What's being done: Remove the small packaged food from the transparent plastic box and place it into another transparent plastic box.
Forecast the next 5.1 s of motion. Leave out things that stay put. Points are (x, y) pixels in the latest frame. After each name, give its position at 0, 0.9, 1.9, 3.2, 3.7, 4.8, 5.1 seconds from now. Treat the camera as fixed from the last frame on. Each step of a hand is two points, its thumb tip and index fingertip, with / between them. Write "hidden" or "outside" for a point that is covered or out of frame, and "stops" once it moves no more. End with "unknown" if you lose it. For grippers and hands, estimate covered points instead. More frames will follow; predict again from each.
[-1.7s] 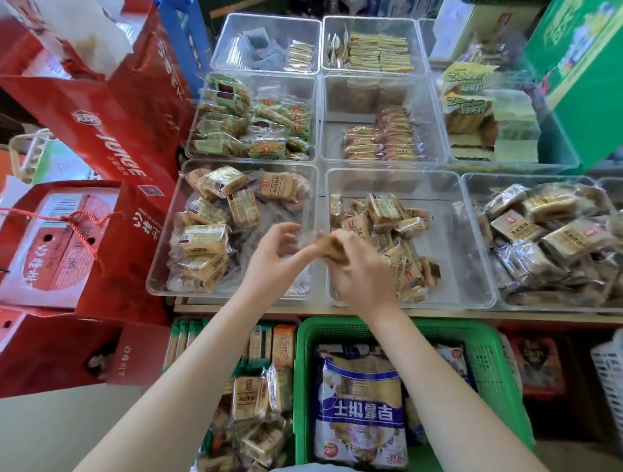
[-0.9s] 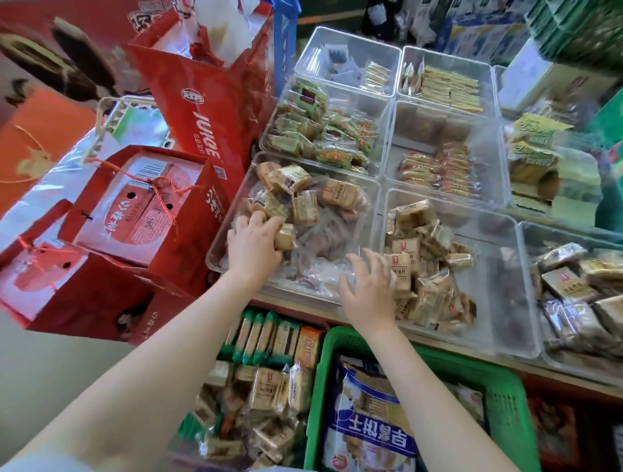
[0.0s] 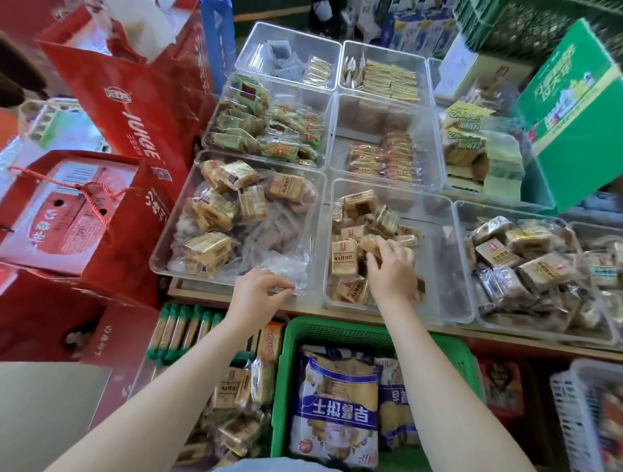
tan wrapped biscuit packet: (208, 247) (226, 247) (386, 221) (381, 226) stops
tan wrapped biscuit packet: hidden hidden (245, 262) (325, 275) (344, 288) hidden hidden
tan wrapped biscuit packet: (287, 187) (287, 187) (287, 187) (287, 187) (287, 187) (281, 186) (347, 196)
left hand: (292, 289)/(293, 285) (229, 262)/(219, 231) (311, 294)/(303, 275) (289, 246)/(298, 265) (304, 288)/(299, 288) (256, 237)/(241, 229) (256, 237)/(244, 236)
right hand: (372, 254)/(378, 239) (293, 272)/(300, 263) (377, 227)/(386, 209) (321, 286)/(331, 269) (352, 290)/(345, 273) (291, 200)/(284, 175) (342, 206)/(349, 196)

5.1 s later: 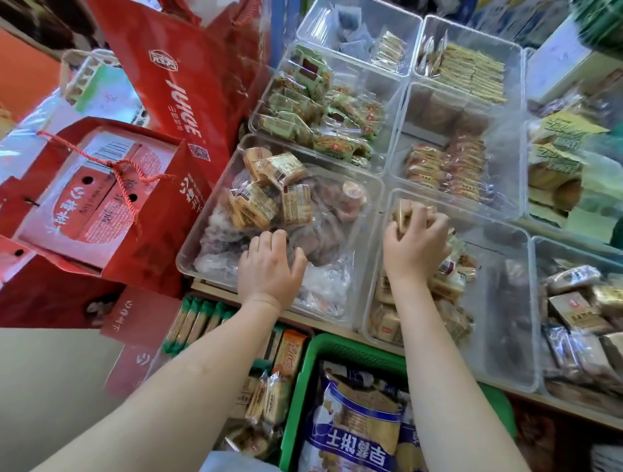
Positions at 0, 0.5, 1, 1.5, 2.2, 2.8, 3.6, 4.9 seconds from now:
tan wrapped biscuit packet: (409, 216) (409, 233) stops
tan wrapped biscuit packet: (297, 203) (297, 203) (323, 211) (420, 293) hidden hidden hidden hidden
tan wrapped biscuit packet: (256, 204) (256, 204) (256, 204) (256, 204) (256, 204) (256, 204) (276, 236) hidden
left hand: (297, 249)/(282, 242) (296, 249)/(281, 249) (296, 245)/(283, 249) (323, 281)/(319, 271) (372, 364)/(390, 312) (262, 265)/(263, 248) (271, 240)/(265, 230) (269, 285)/(273, 272)
right hand: (399, 225)/(411, 215) (304, 209)/(308, 189) (315, 223)/(324, 194) (415, 305)/(433, 299) (406, 328)/(412, 296) (327, 273)/(334, 255) (328, 263)/(327, 259) (339, 284)/(352, 262)

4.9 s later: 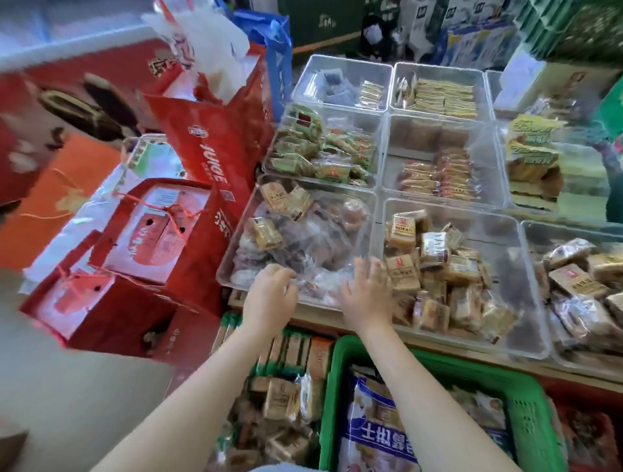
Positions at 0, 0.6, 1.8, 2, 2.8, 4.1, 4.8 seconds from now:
tan wrapped biscuit packet: (265, 233) (267, 227) (494, 262) (481, 247) stops
tan wrapped biscuit packet: (297, 202) (297, 202) (297, 202) (297, 202) (297, 202) (501, 266) (494, 277)
left hand: (289, 285)/(291, 276) (282, 246)/(279, 229) (395, 312)/(389, 274) (389, 309)/(388, 276) (303, 235)/(307, 205) (400, 275)/(400, 268) (287, 242)/(284, 214)
right hand: (348, 280)/(357, 262) (346, 281)/(354, 272) (495, 275)/(510, 279) (478, 283)/(479, 283) (343, 267)/(360, 243) (493, 275)/(523, 263) (343, 254)/(355, 232)

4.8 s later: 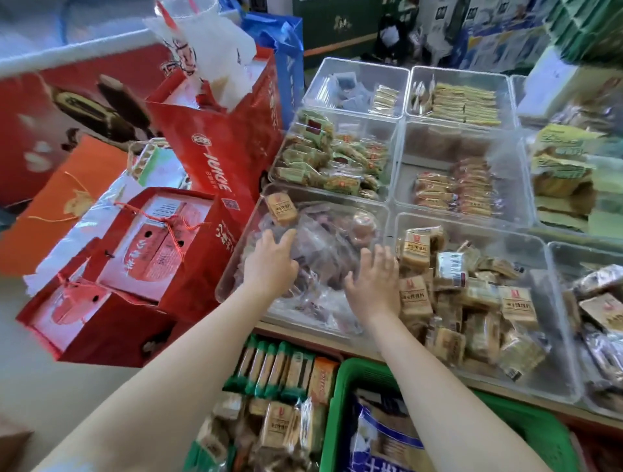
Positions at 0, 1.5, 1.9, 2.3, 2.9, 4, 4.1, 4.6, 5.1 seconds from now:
tan wrapped biscuit packet: (281, 207) (553, 325) (516, 311) stops
tan wrapped biscuit packet: (311, 426) (311, 426) (311, 426) (311, 426) (315, 405) (438, 314) stops
tan wrapped biscuit packet: hidden hidden hidden hidden hidden hidden (292, 425) (324, 402) (401, 315)
left hand: (291, 259)/(289, 228) (408, 365)/(403, 316) (395, 381)/(399, 327) (279, 419)/(275, 398) (312, 433)/(310, 382) (306, 432)/(291, 412) (302, 441)/(295, 410) (309, 417)/(318, 380) (279, 414)/(276, 392)
right hand: (351, 273)/(365, 249) (549, 322)/(563, 310) (489, 346)/(510, 323) (337, 429)/(336, 437) (345, 469)/(342, 468) (392, 384)/(392, 366) (368, 414)/(366, 397) (333, 420)/(327, 384) (388, 345)/(409, 311)

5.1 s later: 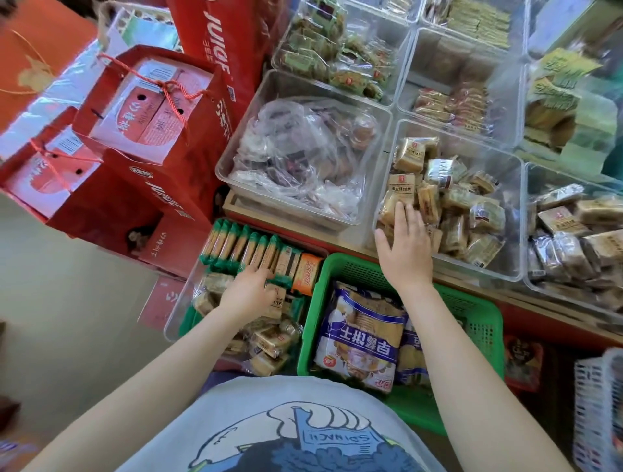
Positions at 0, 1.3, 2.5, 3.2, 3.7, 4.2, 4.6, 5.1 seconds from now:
tan wrapped biscuit packet: (392, 208) (398, 223) stops
tan wrapped biscuit packet: (272, 301) (438, 204) (429, 204) stops
tan wrapped biscuit packet: hidden hidden hidden (263, 297) (475, 180) (456, 187) (458, 199) (458, 199)
left hand: (272, 287)/(268, 272) (371, 250)/(374, 200) (234, 298)/(225, 277) (256, 304)/(262, 278) (340, 251)/(337, 201) (314, 263)/(308, 226) (227, 294)/(228, 267) (236, 304)/(234, 275)
right hand: (379, 229)/(400, 204) (446, 223)/(456, 192) (312, 298)/(314, 307) (264, 308)/(263, 266) (467, 191)/(489, 184) (440, 204)/(448, 201) (293, 279)/(292, 270) (279, 297)/(278, 290)

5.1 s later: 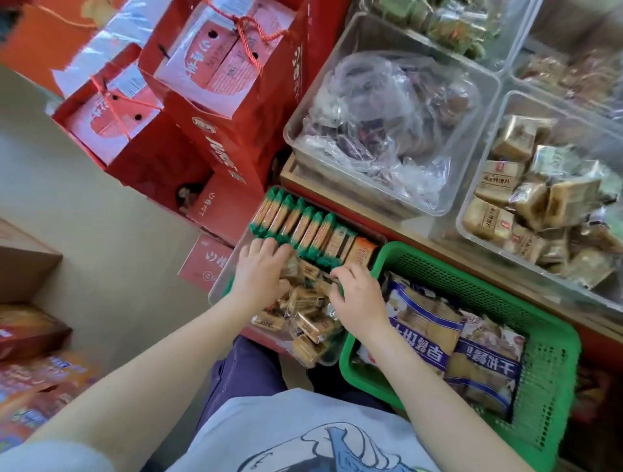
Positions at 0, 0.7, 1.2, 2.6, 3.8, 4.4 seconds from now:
tan wrapped biscuit packet: (286, 267) outside (621, 202) stops
tan wrapped biscuit packet: hidden hidden hidden hidden (316, 343) (463, 246)
left hand: (285, 282)/(286, 250) (449, 253)/(456, 194) (437, 251)/(454, 196) (440, 250)/(437, 183) (323, 365)/(311, 327) (458, 270)/(475, 209)
right hand: (332, 282)/(331, 274) outside (536, 218)/(552, 192) (538, 217)/(553, 193) (352, 309)/(347, 311) (471, 244)/(454, 236)

